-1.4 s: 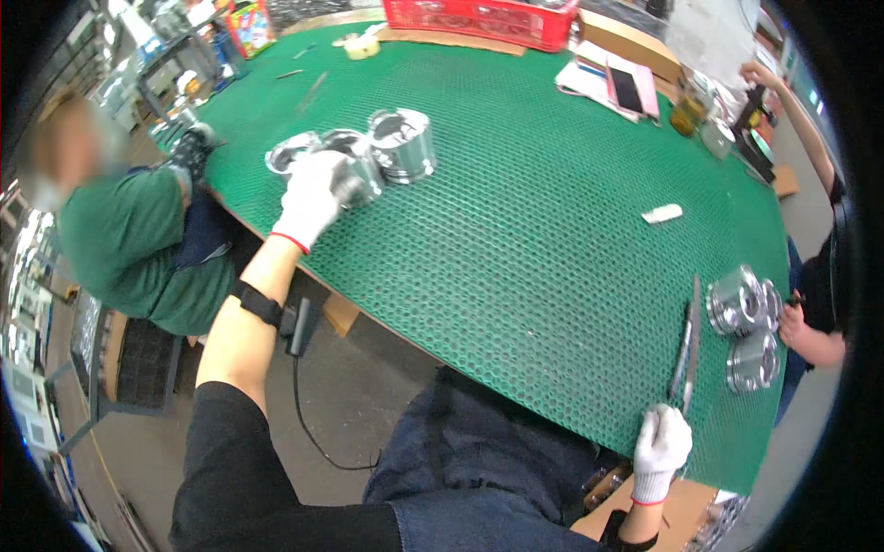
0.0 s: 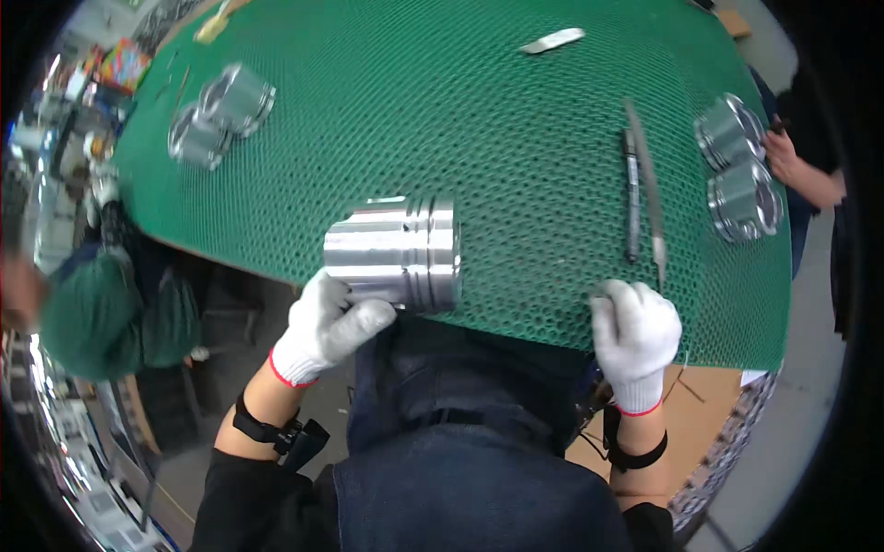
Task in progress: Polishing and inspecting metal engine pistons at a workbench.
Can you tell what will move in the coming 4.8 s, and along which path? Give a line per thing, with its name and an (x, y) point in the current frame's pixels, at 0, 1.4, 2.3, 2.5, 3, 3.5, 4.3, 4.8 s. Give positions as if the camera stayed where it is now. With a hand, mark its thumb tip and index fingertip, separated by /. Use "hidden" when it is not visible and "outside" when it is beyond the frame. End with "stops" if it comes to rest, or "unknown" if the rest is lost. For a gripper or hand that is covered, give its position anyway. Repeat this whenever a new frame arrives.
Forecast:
silver metal piston: (394, 254) (353, 256) (406, 243) (404, 242) (390, 277) (388, 258) (419, 249) (466, 296)
small metal deburring tool: hidden hidden hidden hidden (514, 401) (620, 316) (538, 374) hidden
left hand: (392, 310)/(390, 259) (271, 240)/(354, 222) (396, 226)/(394, 212) (397, 275)/(392, 258) (402, 354)/(394, 322) (380, 336)/(370, 288) (423, 337)/(434, 309) (456, 268)/(491, 216)
right hand: (596, 296)/(607, 294) (610, 290)/(614, 281) (510, 259)/(483, 221) (493, 281)/(481, 253) (480, 327)/(453, 333) (641, 297)/(596, 262) (520, 299)/(483, 305) (571, 360)/(546, 366)

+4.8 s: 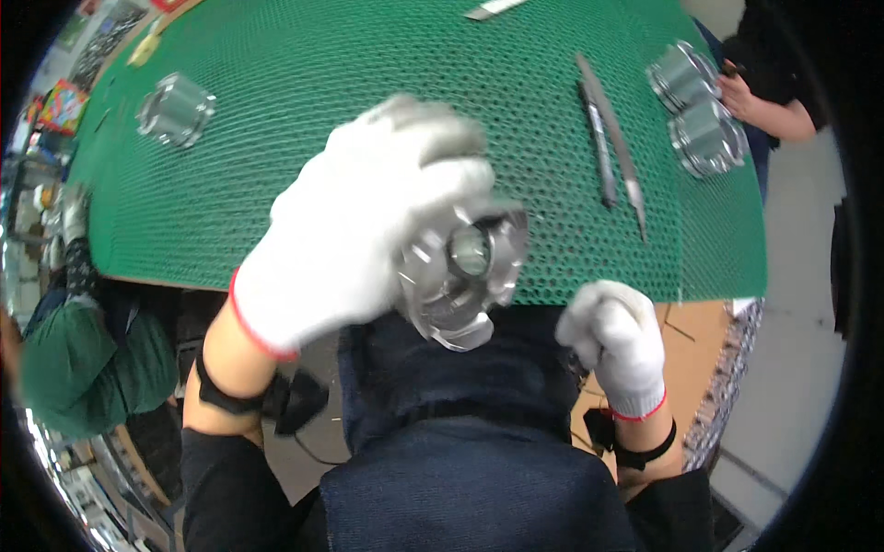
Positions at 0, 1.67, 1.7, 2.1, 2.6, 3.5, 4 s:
silver metal piston: (461, 269) (389, 227) (411, 225) (506, 274) (513, 233) (340, 183) (61, 215)
small metal deburring tool: hidden hidden hidden (516, 294) (532, 277) hidden hidden
left hand: (443, 239)/(476, 174) (391, 206)/(408, 140) (400, 199)/(428, 133) (459, 267)/(514, 214) (478, 187)/(496, 153) (359, 319)/(358, 249) (156, 182)/(141, 178)
right hand: (585, 319)/(556, 330) (553, 347)/(526, 361) (556, 342)/(527, 356) (516, 305)/(516, 295) (528, 287)/(554, 290) (590, 242)/(591, 236) (587, 252)/(592, 242)

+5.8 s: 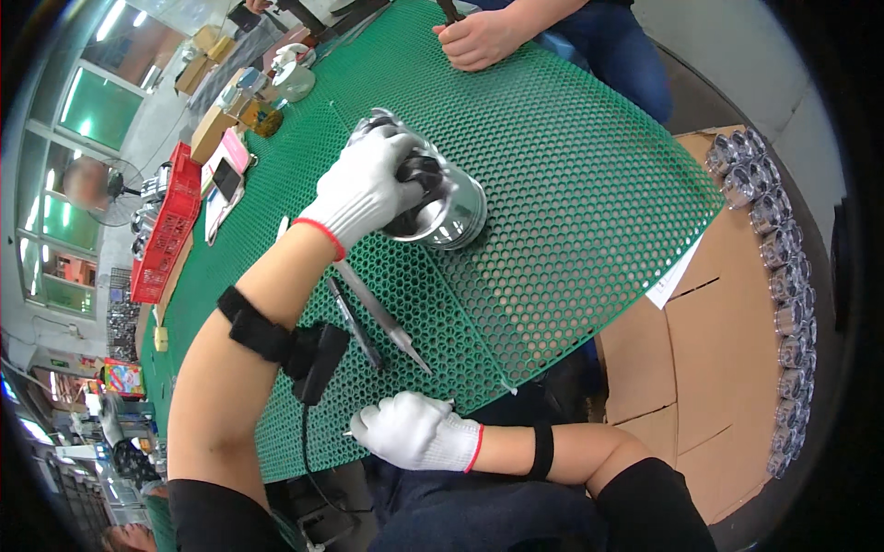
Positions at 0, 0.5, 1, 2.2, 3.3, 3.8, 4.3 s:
silver metal piston: (441, 206) (281, 359) (270, 404) (291, 428) (284, 435) (288, 434) (305, 453)
silver metal piston: (381, 139) (240, 312) (241, 359) stops
left hand: (420, 192)/(414, 150) (262, 356)/(253, 317) (288, 434)/(269, 412) (290, 452)/(287, 437) (297, 472)/(273, 460) (267, 432)/(260, 428) (339, 491)/(316, 478)
right hand: (370, 433)/(374, 421) (374, 427)/(379, 417) (396, 412)/(386, 403) (403, 394)/(386, 388) (399, 438)/(365, 425) (321, 424)/(291, 419) (326, 470)/(325, 481)

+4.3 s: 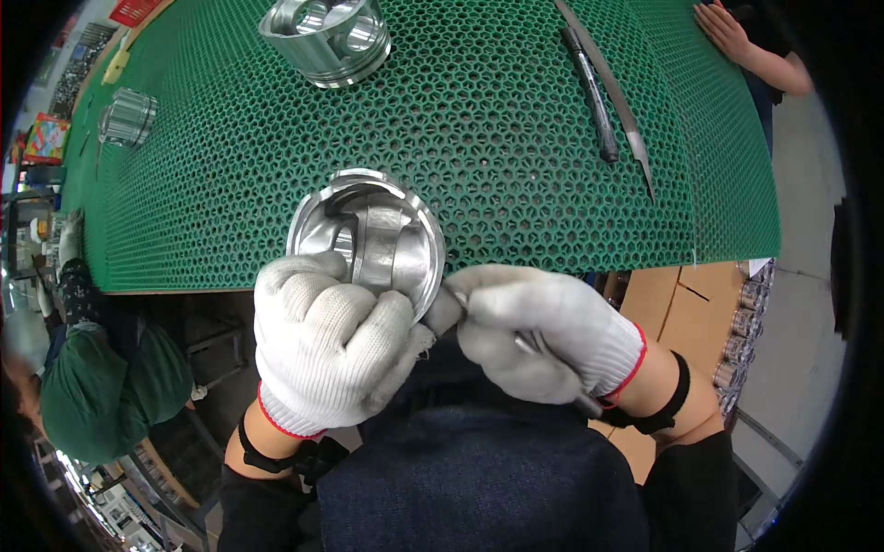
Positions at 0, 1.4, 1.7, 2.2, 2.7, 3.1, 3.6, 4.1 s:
silver metal piston: (366, 247) (400, 213) (407, 219) (481, 245) (468, 208) (360, 183) (460, 234) (492, 244)
small metal deburring tool: (532, 344) (566, 306) (640, 276) (535, 234) (550, 257) (561, 274) (575, 296) (518, 261)
left hand: (410, 341)/(403, 306) (438, 309)/(433, 278) (297, 213)/(301, 155) (439, 230)/(478, 170) (442, 174)/(470, 109) (387, 271)/(253, 155) (437, 203)/(447, 124) (455, 220)/(496, 158)
right hand: (484, 292)/(429, 317) (526, 256)/(473, 269) (649, 240)/(600, 245) (538, 245)/(536, 253) (540, 282)/(549, 270) (509, 320)/(498, 327) (556, 288)/(528, 311) (518, 274)/(519, 265)

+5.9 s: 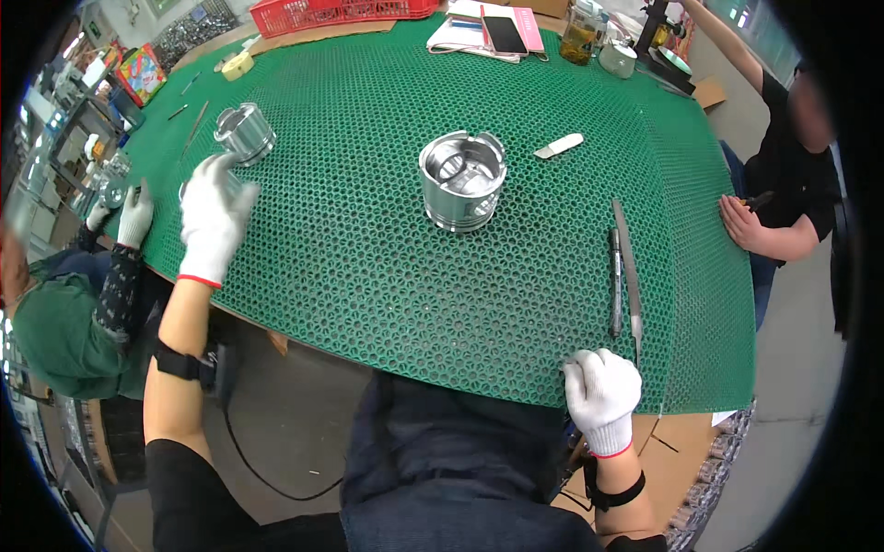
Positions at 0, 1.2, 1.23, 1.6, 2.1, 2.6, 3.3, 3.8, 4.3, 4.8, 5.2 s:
silver metal piston: (463, 181) (417, 343) (414, 344) (414, 295) (413, 313) (436, 300) (466, 328) (446, 358) (453, 326) (465, 307) (455, 328)
small metal deburring tool: hidden hidden hidden hidden hidden hidden hidden (536, 447) (563, 434) (552, 426) (542, 420)
left hand: (248, 186)/(231, 156) (409, 411)/(402, 371) (404, 397)/(404, 360) (388, 351)/(380, 296) (390, 367)/(393, 343) (437, 360)/(456, 319) (460, 321)/(458, 312) (443, 426)/(457, 405) (471, 433)/(461, 376) (460, 338)/(462, 322) (462, 404)/(467, 378)
right hand: (569, 365)/(577, 359) (589, 364)/(589, 355) (589, 364)/(589, 356) (591, 371)/(590, 360) (587, 371)/(587, 360) (583, 364)/(583, 348) (535, 343)/(524, 320) (513, 421)/(474, 424) (574, 400)/(541, 390) (538, 337)/(523, 313) (517, 385)/(482, 393)

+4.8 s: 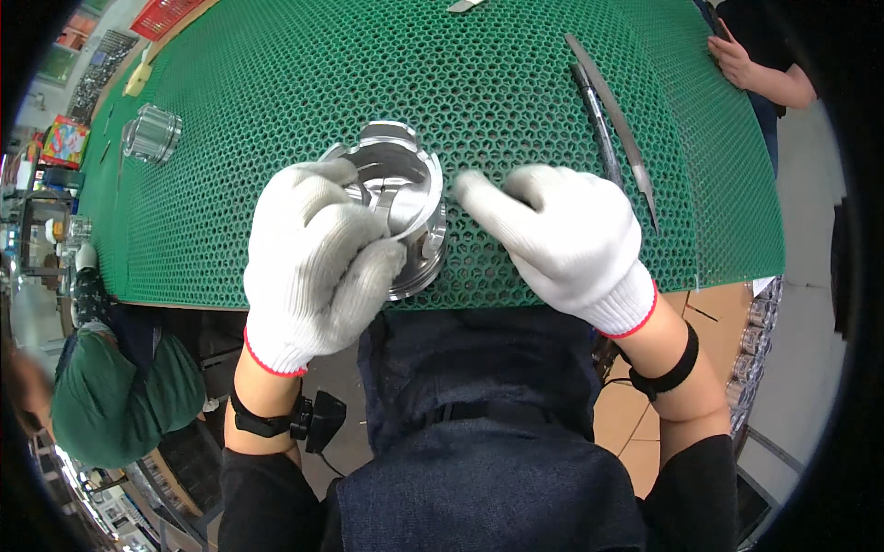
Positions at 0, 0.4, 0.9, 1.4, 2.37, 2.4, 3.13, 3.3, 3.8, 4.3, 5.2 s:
silver metal piston: (388, 210) (391, 239) (398, 242) (494, 285) (454, 231) (424, 230) (470, 264) (511, 289) (516, 252) (516, 246) (393, 245)
small metal deburring tool: (556, 337) (539, 333) (524, 319) (510, 306) (552, 321) (554, 322) (596, 329) (576, 300) (542, 291) (547, 308) hidden
left hand: (392, 252)/(381, 231) (434, 330)/(422, 300) (367, 230)/(368, 167) (453, 274)/(500, 218) (443, 180)/(450, 105) (418, 172)/(405, 83) (460, 236)/(461, 166) (490, 272)/(528, 213) (494, 207)/(513, 165) (479, 193)/(509, 157) (453, 322)/(291, 202)
right hand: (507, 219)/(471, 194) (493, 292)/(451, 313) (590, 315)/(545, 347) (513, 311)/(509, 304) (559, 328)/(567, 324) (573, 325)/(572, 322) (583, 327)/(555, 347) (577, 301)/(555, 323) (546, 299)/(564, 302) (567, 307)/(593, 301) (674, 183)/(669, 135)

